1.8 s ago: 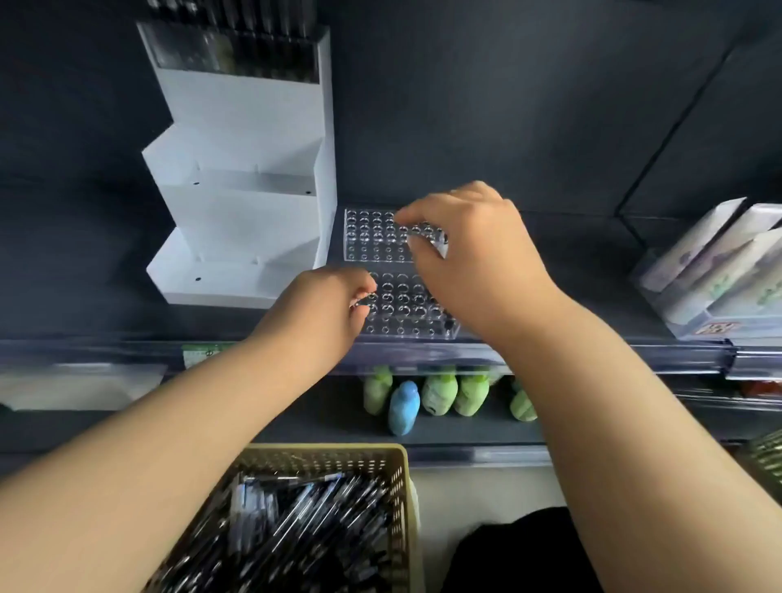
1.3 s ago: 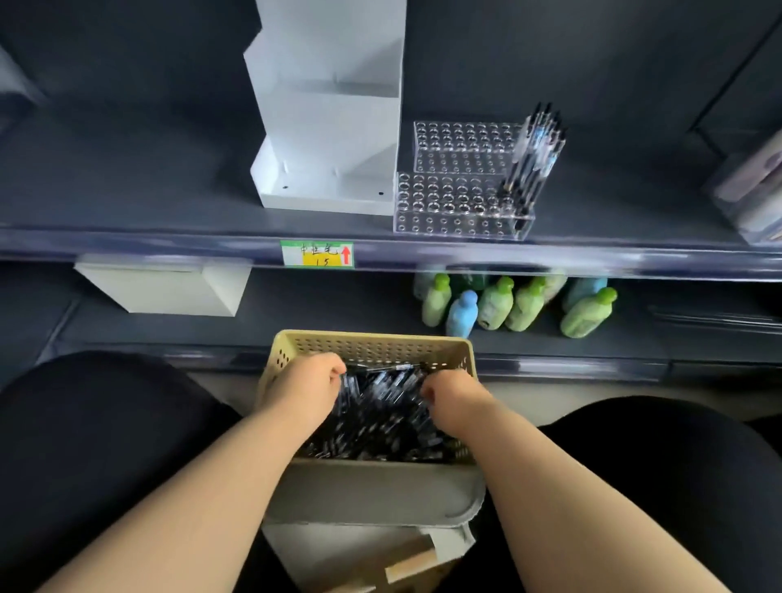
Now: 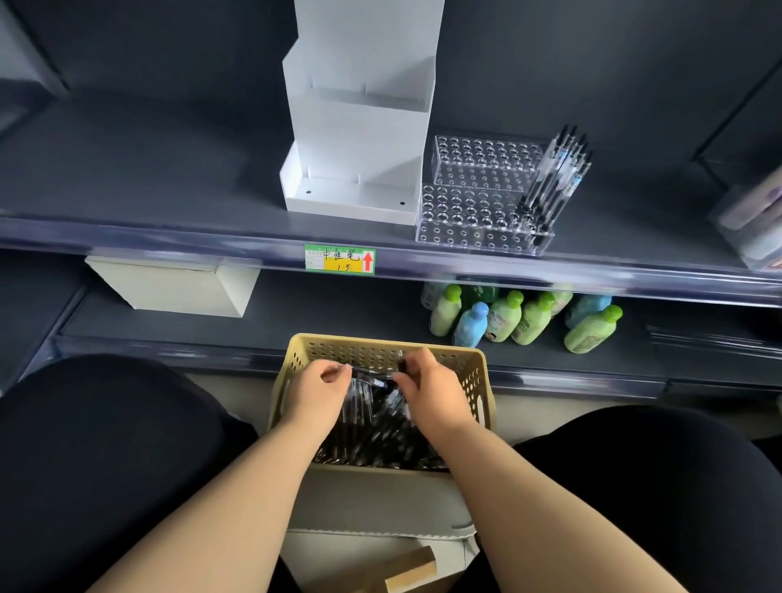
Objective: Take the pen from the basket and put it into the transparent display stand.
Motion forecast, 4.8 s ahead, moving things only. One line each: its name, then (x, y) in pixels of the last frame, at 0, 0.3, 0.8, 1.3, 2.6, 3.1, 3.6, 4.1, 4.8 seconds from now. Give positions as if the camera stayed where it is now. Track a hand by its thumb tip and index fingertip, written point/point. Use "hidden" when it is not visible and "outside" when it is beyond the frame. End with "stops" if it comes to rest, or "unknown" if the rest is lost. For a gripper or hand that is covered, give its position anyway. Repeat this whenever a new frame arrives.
clear pen with black grip: (364, 375) (358, 383) (369, 388) (394, 362) (534, 145) (547, 154) (557, 168) (556, 187) (552, 188)
clear pen with black grip: hidden hidden (421, 375) (475, 298) (559, 158) (558, 154) (568, 154) (571, 153) (574, 158)
left hand: (346, 362)/(341, 365) (346, 346)/(353, 356) (364, 396)/(362, 367) (378, 365)/(379, 332) (549, 124)/(537, 105) (563, 145)/(563, 125) (578, 156)/(574, 136) (579, 181)/(562, 164) (573, 171)/(557, 172)
right hand: (396, 367)/(403, 356) (399, 413)/(396, 401) (432, 410)/(427, 396) (454, 285)/(459, 293) (558, 134)/(561, 124) (571, 127)/(569, 120) (584, 116)/(574, 125) (582, 114)/(575, 129) (595, 115)/(582, 129)

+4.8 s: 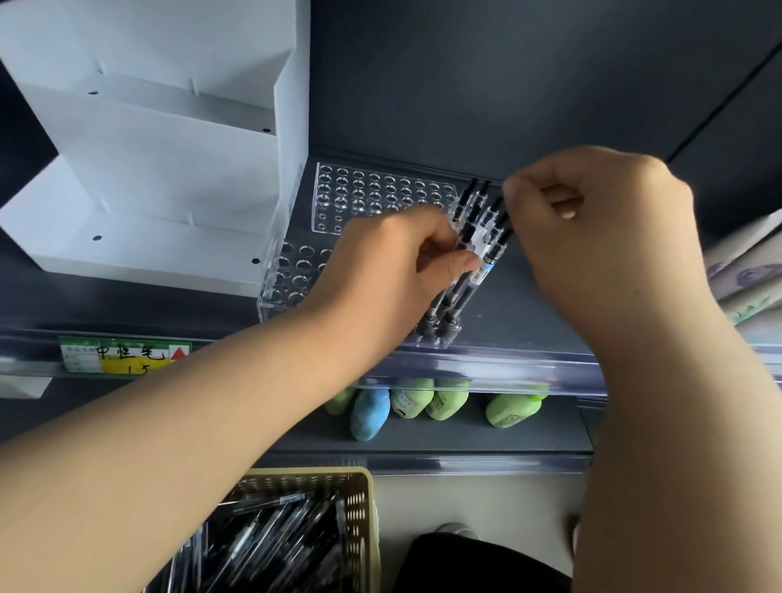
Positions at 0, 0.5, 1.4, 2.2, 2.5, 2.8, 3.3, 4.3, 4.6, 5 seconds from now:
clear pen with black grip: (448, 279) (439, 300) hidden hidden hidden hidden hidden hidden hidden hidden
clear pen with black grip: hidden hidden hidden hidden hidden hidden (146, 539) (378, 172) (398, 186) (401, 194)
clear pen with black grip: hidden hidden hidden hidden hidden hidden (273, 546) (439, 167) (445, 187) (441, 191)
left hand: (480, 255)/(459, 251) (376, 301)/(369, 243) outside (174, 531)/(203, 489) (167, 527)/(200, 491) (120, 550)/(154, 505) outside/(128, 584) (394, 155)/(391, 151) (409, 178)/(394, 154) (411, 168)/(401, 154)
right hand: (510, 176)/(492, 195) (483, 250)/(466, 256) outside (292, 520)/(288, 494) (299, 532)/(294, 504) (294, 546)/(291, 531) (272, 539)/(273, 539) (465, 136)/(471, 100) (478, 150)/(458, 116) (468, 149)/(442, 118)

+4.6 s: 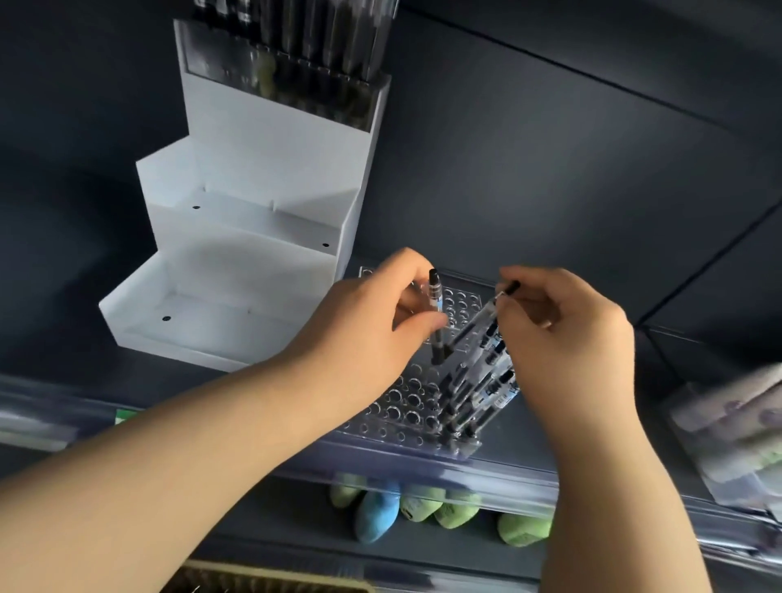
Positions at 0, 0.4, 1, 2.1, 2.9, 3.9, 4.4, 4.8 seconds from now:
clear pen with black grip: (436, 314) (437, 321) (441, 327) (454, 346) stops
clear pen with black grip: (477, 320) (472, 322) (462, 328) (476, 355) (476, 355) hidden hidden hidden
left hand: (448, 316)/(438, 298) (450, 308)/(444, 298) (453, 316)/(454, 299) (469, 358)/(465, 343) (421, 360)/(435, 339) outside outside outside
right hand: (507, 297)/(492, 270) (499, 295)/(478, 268) (487, 293)/(472, 268) (518, 288)/(499, 271) (552, 310)/(517, 296) outside outside outside

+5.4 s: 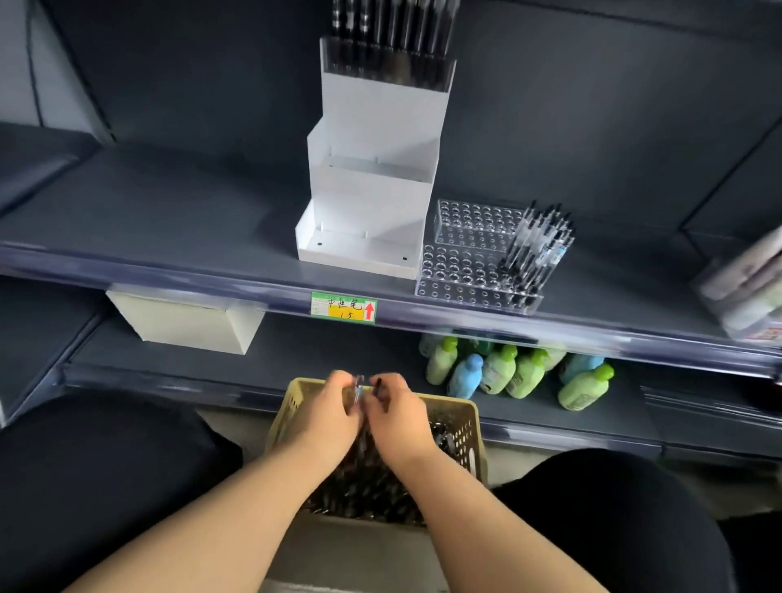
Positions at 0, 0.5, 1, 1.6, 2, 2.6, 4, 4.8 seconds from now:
clear pen with black grip and blue label: (356, 397) (492, 195) (508, 190) (506, 209) (504, 211) (519, 227) (528, 260) (528, 260)
clear pen with black grip: (369, 410) (564, 161) (594, 170) (551, 208) (539, 224) (533, 235) (534, 236) hidden
left hand: (361, 396)/(357, 381) (495, 199)/(495, 180) (512, 187)/(515, 164) (514, 207)/(521, 184) (512, 210)/(517, 189) (529, 225)/(530, 203) (480, 258)/(496, 233) (435, 311)/(451, 283)
right hand: (371, 394)/(370, 384) (633, 113)/(621, 107) (650, 129)/(638, 127) (566, 170)/(560, 161) (551, 187)/(543, 179) (539, 203)/(534, 202) (556, 201)/(547, 201) (585, 200)/(548, 189)

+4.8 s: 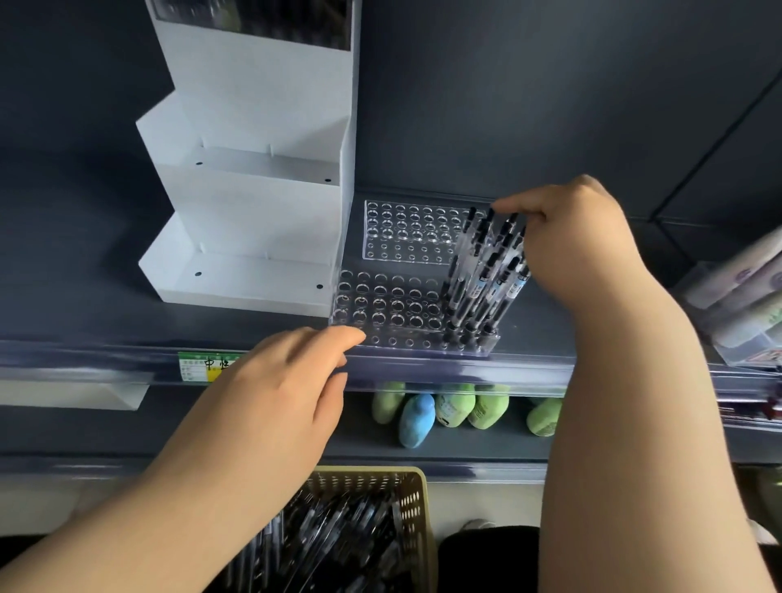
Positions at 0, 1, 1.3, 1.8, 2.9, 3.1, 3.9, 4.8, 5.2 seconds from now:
clear pen with black grip and blue label: hidden hidden hidden (232, 503) (411, 213) (416, 223) (431, 229) (447, 257) (441, 242)
clear pen with black grip: hidden hidden hidden (253, 524) (478, 179) (459, 208) (449, 229) (452, 242) (449, 233)
left hand: (335, 396)/(357, 350) (210, 541)/(229, 539) (225, 551)/(211, 536) (241, 524)/(238, 509) (419, 197)/(413, 182) (425, 209)/(421, 198) (438, 220)/(435, 204) (450, 243)/(454, 224) (447, 227)/(441, 210)
right hand: (547, 209)/(496, 192) (327, 554)/(320, 553) (273, 543)/(297, 528) (248, 518)/(254, 533) (478, 144)/(490, 155) (462, 170)/(480, 165) (448, 195)/(459, 191) (467, 199)/(447, 188) (458, 198)/(444, 190)

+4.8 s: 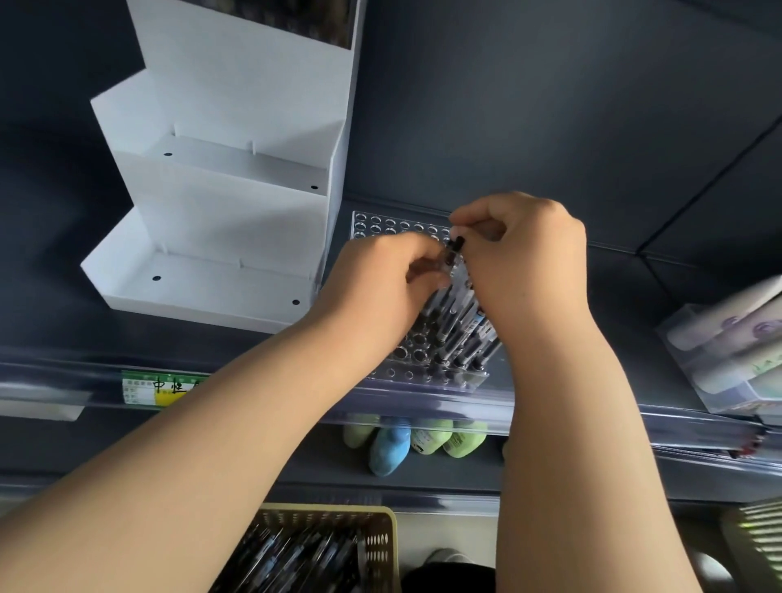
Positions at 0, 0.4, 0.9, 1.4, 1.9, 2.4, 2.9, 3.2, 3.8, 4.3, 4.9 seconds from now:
clear pen with black grip and blue label: (440, 287) (436, 271) (440, 281) (436, 292) hidden hidden hidden hidden hidden hidden hidden
clear pen with black grip and blue label: hidden hidden hidden hidden hidden hidden hidden hidden (211, 570) (224, 528) (358, 305)
clear pen with black grip: hidden hidden hidden hidden hidden hidden hidden hidden (252, 583) (263, 563) (489, 255)
left hand: (444, 272)/(450, 251) (444, 255)/(439, 236) (447, 272)/(445, 256) (437, 288)/(440, 281) (381, 320)/(387, 276) outside/(173, 564) outside outside/(217, 574) outside/(211, 592) (225, 591)/(234, 570) (366, 317)/(379, 294)
right hand: (467, 227)/(446, 213) (457, 225)/(443, 215) (466, 221)/(452, 211) (468, 216)/(454, 204) (458, 272)/(442, 255) outside (253, 592)/outside (248, 562)/outside (228, 591)/outside (260, 550)/(274, 543) (551, 180)/(554, 183)

